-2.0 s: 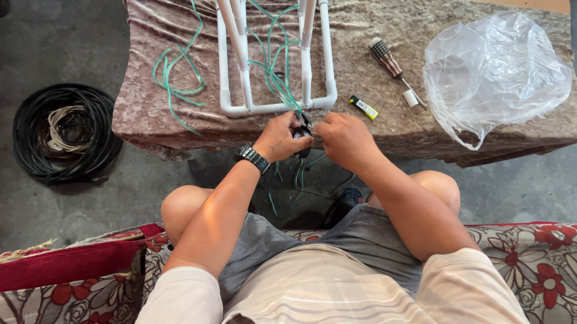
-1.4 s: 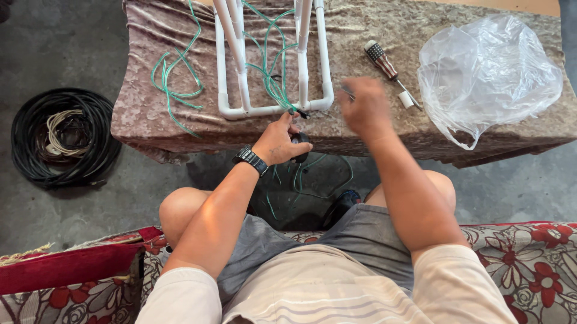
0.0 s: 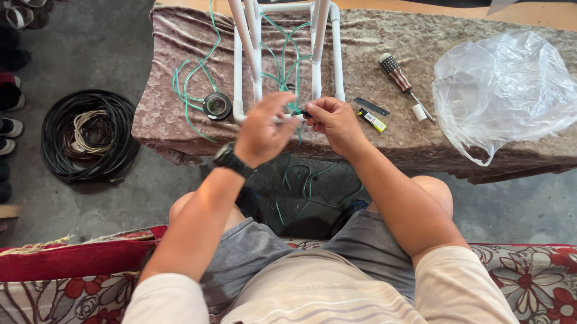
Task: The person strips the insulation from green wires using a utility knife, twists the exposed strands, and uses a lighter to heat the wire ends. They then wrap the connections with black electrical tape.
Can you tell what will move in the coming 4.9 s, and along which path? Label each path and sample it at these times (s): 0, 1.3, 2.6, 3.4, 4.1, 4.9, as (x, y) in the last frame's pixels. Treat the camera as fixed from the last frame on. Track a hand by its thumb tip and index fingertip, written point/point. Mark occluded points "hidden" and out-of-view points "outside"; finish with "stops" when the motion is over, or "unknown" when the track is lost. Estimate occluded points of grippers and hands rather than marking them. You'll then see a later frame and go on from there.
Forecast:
taped green wire bundle: (290, 92) (284, 96) (285, 92) (293, 101) (268, 121) (268, 121)
long green wire: (308, 184) (308, 184) (308, 184) (309, 175) (304, 195) (341, 214)
left hand: (296, 120)/(293, 99) (300, 113)/(301, 113) (295, 110)/(294, 113) (309, 142)/(315, 144) (307, 204)/(314, 204) (236, 163)/(242, 181)
right hand: (311, 106)/(310, 109) (307, 117)/(312, 108) (308, 109)/(311, 103) (305, 112)/(306, 110) (346, 132)/(350, 114) (465, 267)/(471, 261)

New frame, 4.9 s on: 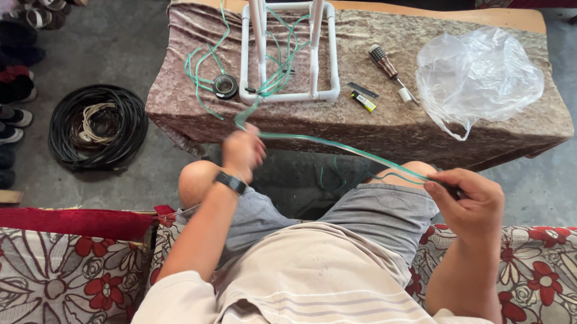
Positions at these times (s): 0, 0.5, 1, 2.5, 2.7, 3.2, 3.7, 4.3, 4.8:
long green wire: (334, 144) (281, 154) (307, 119) (311, 135) (308, 128) (311, 153) (312, 155) (310, 160) (310, 162)
left hand: (251, 130)/(255, 145) (343, 183)/(342, 169) (210, 135)/(210, 142) (305, 142)/(300, 144) (307, 137)/(307, 124) (315, 142)/(315, 141) (317, 142)/(318, 137) (312, 146)/(311, 144) (314, 146)/(319, 138)
right hand: (428, 182)/(433, 178) (337, 187)/(336, 178) (420, 122)/(430, 118) (331, 119)/(329, 119) (332, 127)/(329, 126) (326, 145)/(325, 139) (326, 145)/(325, 141) (320, 149)/(317, 147) (321, 152)/(322, 149)

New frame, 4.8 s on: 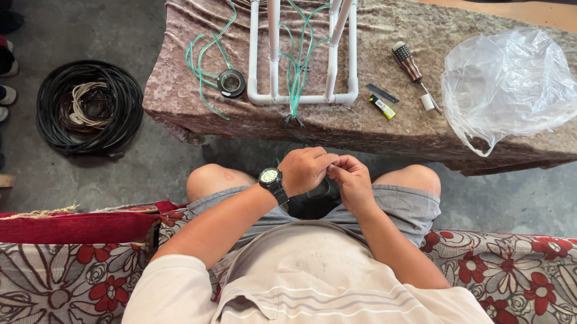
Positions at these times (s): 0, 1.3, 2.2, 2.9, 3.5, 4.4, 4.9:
long green wire: (323, 190) (322, 192) (329, 165) (317, 171) (321, 163) (301, 153) (342, 144)
left hand: (327, 168)/(334, 161) (329, 174)/(326, 174) (312, 168)/(302, 167) (320, 175)/(324, 157) (287, 172)/(285, 149) (276, 169)/(276, 171) (306, 176)/(309, 167)
right hand: (332, 167)/(333, 163) (350, 155)/(350, 150) (345, 171)/(356, 168) (319, 175)/(318, 168) (364, 166)/(369, 164) (331, 165)/(324, 172) (335, 167)/(319, 174)

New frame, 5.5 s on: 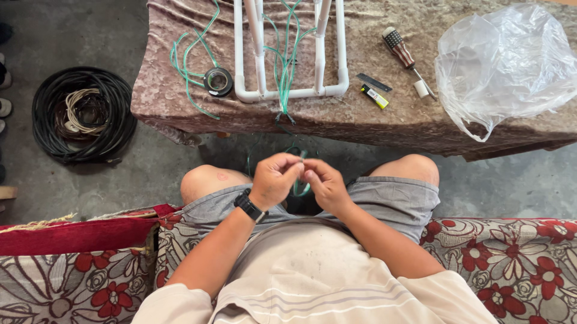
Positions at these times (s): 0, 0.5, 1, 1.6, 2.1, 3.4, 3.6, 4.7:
utility knife blade: (374, 82) (374, 82) (374, 82) (372, 77) (367, 76) (315, 162) stops
long green wire: (300, 182) (303, 179) (313, 182) (309, 175) (308, 171) (299, 190) (299, 192) (303, 196)
left hand: (301, 165)/(304, 162) (303, 173)/(303, 171) (301, 169)/(303, 167) (289, 167)/(290, 162) (288, 166)/(289, 162) (303, 172)/(305, 163) stops
right hand: (306, 173)/(300, 168) (308, 172)/(311, 173) (352, 126)/(353, 130) (376, 85)/(383, 79) (372, 85)/(377, 80) (316, 169)/(316, 166) stops

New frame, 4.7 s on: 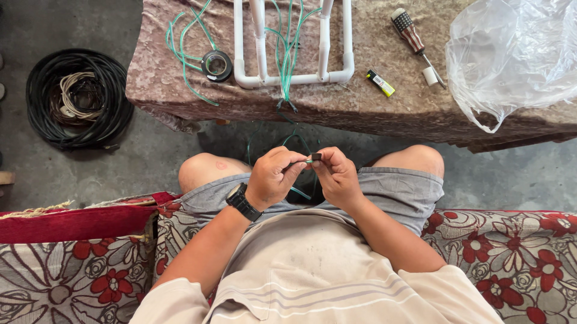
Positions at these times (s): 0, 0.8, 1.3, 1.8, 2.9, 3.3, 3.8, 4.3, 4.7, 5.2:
utility knife blade: (316, 157) (326, 146) (326, 150) (322, 151) (330, 147) (328, 149) (328, 150) (327, 150) (330, 157) (331, 159)
long green wire: (301, 189) (299, 178) (303, 187) (303, 188) (308, 185) (306, 185) (307, 186) (308, 186) (306, 181) (308, 181)
left hand: (304, 165)/(306, 160) (312, 152)/(311, 147) (312, 158)/(314, 152) (312, 159)/(312, 154) (315, 157)/(318, 151) (313, 154)/(316, 149) (314, 157)/(316, 151) (316, 158)/(317, 151) (315, 161)/(317, 151) (318, 162)/(319, 155)
right hand: (314, 163)/(315, 161) (325, 153)/(327, 148) (323, 158)/(324, 156) (319, 160)/(321, 157) (323, 157)/(323, 155) (322, 159)/(320, 156) (321, 160)/(319, 159) (318, 160)/(318, 158) (325, 159)/(326, 152) (324, 160)/(324, 155)

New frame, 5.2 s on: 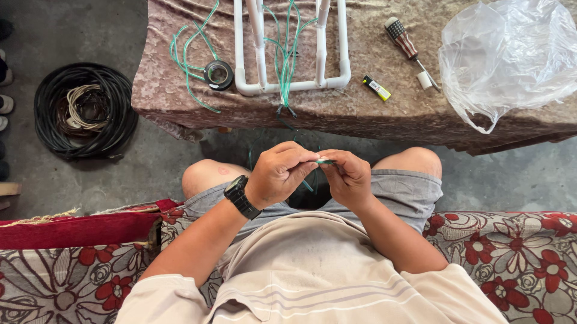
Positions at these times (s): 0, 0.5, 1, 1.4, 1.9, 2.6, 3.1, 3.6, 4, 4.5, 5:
utility knife blade: (328, 162) (327, 162) (326, 162) (325, 163) (379, 84) (398, 72) stops
long green wire: (307, 185) (306, 187) (306, 188) (306, 187) (293, 181) (303, 178) (301, 177) (302, 192) (305, 190) (291, 164) (290, 168)
left hand: (316, 166)/(316, 159) (315, 166)/(316, 159) (314, 166)/(314, 161) (315, 166)/(315, 159) (285, 140)/(285, 136) (301, 144)/(300, 138) (303, 153)/(304, 134) (302, 157)/(301, 152) (301, 136)/(302, 137) (288, 124)/(290, 125) (283, 129)/(284, 129)
right hand: (323, 165)/(322, 160) (320, 165)/(321, 162) (319, 164)/(320, 161) (318, 165)/(319, 161) (379, 95)/(383, 95) (310, 140)/(311, 134) (309, 152)/(310, 148) (309, 153)/(309, 160) (304, 154)/(307, 158) (302, 167)/(304, 172) (297, 177)/(302, 180)

